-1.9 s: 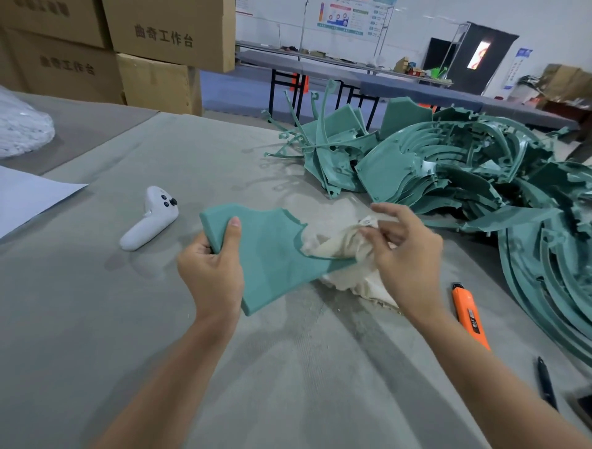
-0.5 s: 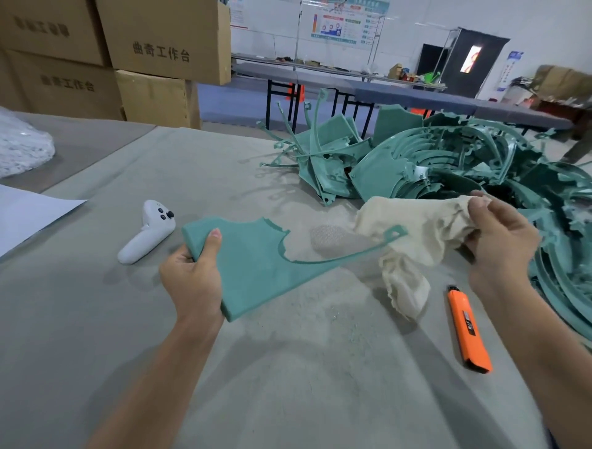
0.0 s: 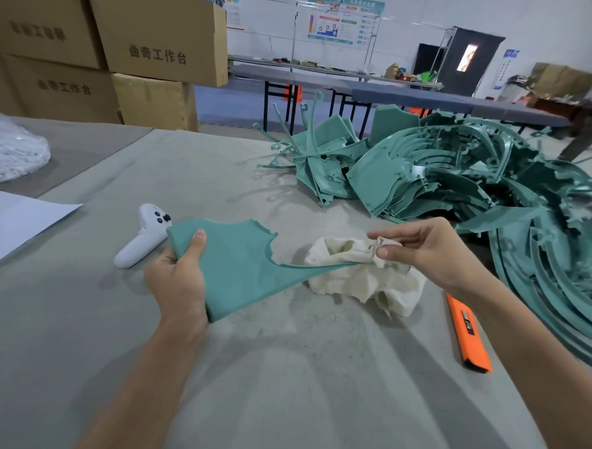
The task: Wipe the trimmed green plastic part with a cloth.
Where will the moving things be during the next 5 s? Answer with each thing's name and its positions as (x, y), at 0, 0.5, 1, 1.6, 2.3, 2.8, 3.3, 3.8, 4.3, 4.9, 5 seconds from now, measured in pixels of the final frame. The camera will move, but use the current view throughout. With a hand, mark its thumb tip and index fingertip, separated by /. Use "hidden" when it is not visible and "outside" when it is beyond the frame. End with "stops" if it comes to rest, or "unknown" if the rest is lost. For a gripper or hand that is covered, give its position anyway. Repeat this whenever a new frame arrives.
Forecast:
green plastic part with curved arm: (240, 263) (244, 261) (251, 250) (250, 251) (248, 246) (261, 225) (265, 250) (261, 250) (276, 295) (252, 244) (240, 238)
off-white cloth: (370, 276) (399, 242) (330, 265) (361, 221) (291, 288) (284, 292) (325, 297) (335, 294) (204, 226) (312, 272) (314, 257)
left hand: (202, 230)/(205, 236) (202, 235)/(207, 237) (207, 231)/(214, 231) (208, 231)/(215, 232) (203, 231)/(217, 234) (219, 229)/(213, 224) (257, 231)/(247, 233) (248, 226)/(252, 231) (262, 256)/(254, 279) (226, 221)/(225, 249) (209, 216)/(216, 228)
right hand: (375, 255)/(368, 234) (433, 202)/(428, 197) (335, 212)/(331, 207) (380, 156)/(380, 150) (291, 244)/(303, 279) (285, 240)/(312, 270) (281, 243)/(310, 249) (276, 228)/(295, 239) (208, 223)/(194, 209) (319, 222)/(339, 239) (341, 211)/(361, 234)

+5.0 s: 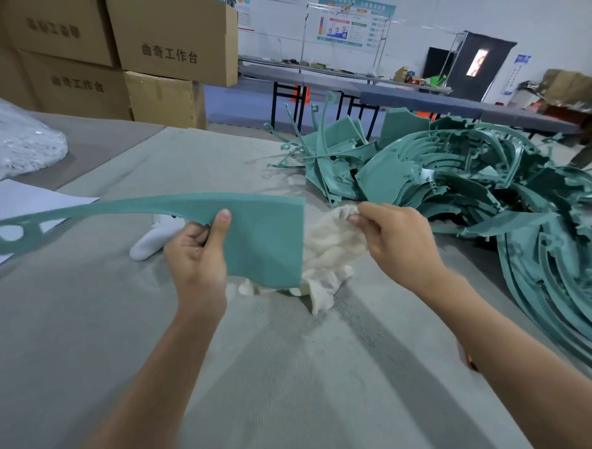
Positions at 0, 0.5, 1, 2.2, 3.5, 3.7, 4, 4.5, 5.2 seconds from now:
green plastic part with curved arm: (254, 233) (277, 255) (279, 260) (245, 229) (256, 248) (258, 251) (256, 258) (266, 234) (309, 271)
off-white cloth: (326, 255) (335, 269) (334, 270) (291, 295) (261, 246) (307, 260) (371, 260) (378, 278) (385, 327)
left hand: (225, 211)/(231, 223) (253, 228)/(261, 225) (256, 232)/(264, 229) (214, 226)/(215, 220) unknown
right hand: (353, 210)/(373, 233) (317, 204)/(319, 242) (322, 218)/(311, 246) (327, 257)/(339, 292) (226, 278)/(200, 235) (334, 246)/(316, 214) (442, 257)/(437, 231) (386, 304)/(379, 292) (345, 213)/(340, 208)

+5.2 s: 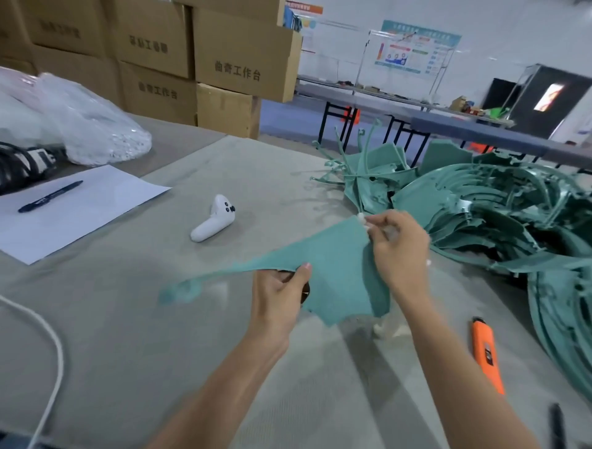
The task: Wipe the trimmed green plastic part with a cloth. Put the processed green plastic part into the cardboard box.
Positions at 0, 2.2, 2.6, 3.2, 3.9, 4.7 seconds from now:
off-white cloth: (390, 322) hidden hidden hidden (426, 325) (426, 325)

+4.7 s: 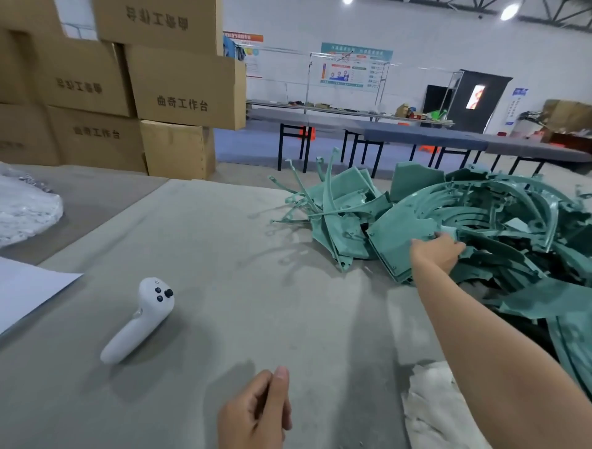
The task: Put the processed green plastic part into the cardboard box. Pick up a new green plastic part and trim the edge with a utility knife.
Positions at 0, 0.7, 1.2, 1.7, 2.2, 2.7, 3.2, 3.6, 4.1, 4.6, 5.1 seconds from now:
green plastic part with curved arm: (400, 236) (407, 240) (405, 245) (350, 253) (322, 353) (314, 347) (310, 340) (302, 332) (341, 380) (332, 371) (286, 351)
orange utility knife: outside outside outside outside outside (546, 443) (463, 363) (421, 385) (442, 419) (432, 419) (422, 428)
left hand: (282, 369)/(282, 424) (289, 374)/(290, 432) (290, 374)/(290, 429) (270, 354)/(305, 383) (300, 392)/(303, 363) (286, 376)/(292, 365) (290, 375)/(296, 372) (285, 367)/(293, 363) (304, 390)/(314, 385) (324, 398)/(344, 394) (301, 382)/(296, 394)
right hand: (418, 244)/(434, 238) (414, 242)/(443, 228) (412, 234)/(424, 224) (397, 292)/(395, 277) outside/(373, 422) outside (448, 345)/(440, 360) (404, 370)/(397, 356) (392, 381)/(408, 411) (386, 388)/(386, 393) (376, 398)/(373, 378)

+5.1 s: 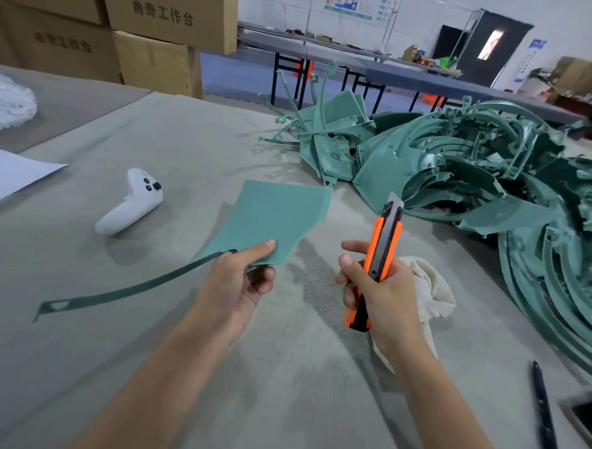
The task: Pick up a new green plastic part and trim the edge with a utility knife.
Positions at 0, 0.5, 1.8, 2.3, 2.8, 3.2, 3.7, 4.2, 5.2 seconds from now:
green plastic part with curved arm: (268, 220) (273, 227) (261, 220) (253, 220) (257, 222) (263, 224) (267, 226) (262, 217) (269, 219)
orange utility knife: (376, 264) (369, 245) (332, 257) (311, 279) (307, 279) (338, 261) (339, 264) (324, 269) (339, 256)
left hand: (280, 245)/(275, 248) (283, 255)/(282, 262) (266, 243)/(261, 249) (257, 242)/(252, 246) (259, 243)/(256, 249) (263, 246)/(261, 249) (267, 249)/(263, 254) (265, 240)/(263, 247) (265, 244)/(260, 247)
right hand: (342, 256)/(342, 247) (323, 241)/(353, 226) (326, 263)/(330, 252) (307, 287)/(300, 264) (303, 285)/(297, 262) (330, 261)/(328, 249) (331, 264)/(329, 249) (314, 271)/(311, 256) (330, 254)/(328, 243)

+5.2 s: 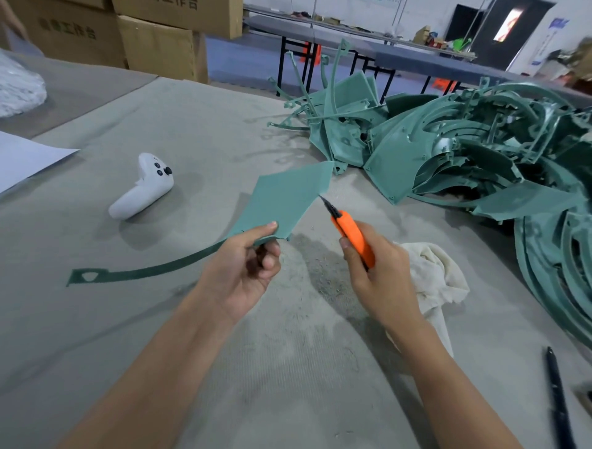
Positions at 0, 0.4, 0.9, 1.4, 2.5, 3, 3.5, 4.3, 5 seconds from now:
green plastic part with curved arm: (282, 202) (285, 205) (284, 206) (285, 207) (290, 208) (288, 207) (286, 206) (285, 204) (316, 245)
orange utility knife: (354, 239) (340, 255) (339, 256) (349, 246) (357, 243) (348, 249) (357, 241) (349, 248) (400, 256)
left hand: (279, 228)/(274, 230) (280, 231)/(271, 235) (282, 233)/(273, 236) (285, 234)/(279, 234) (290, 237)/(284, 236) (287, 235)/(283, 233) (286, 235)/(282, 235) (287, 231)/(278, 236) (297, 268)/(279, 274)
right hand: (344, 238)/(342, 227) (330, 259)/(325, 237) (329, 257)/(325, 236) (337, 247)/(333, 235) (347, 242)/(345, 226) (339, 247)/(338, 230) (348, 242)/(346, 227) (336, 250)/(332, 237) (378, 231)/(366, 242)

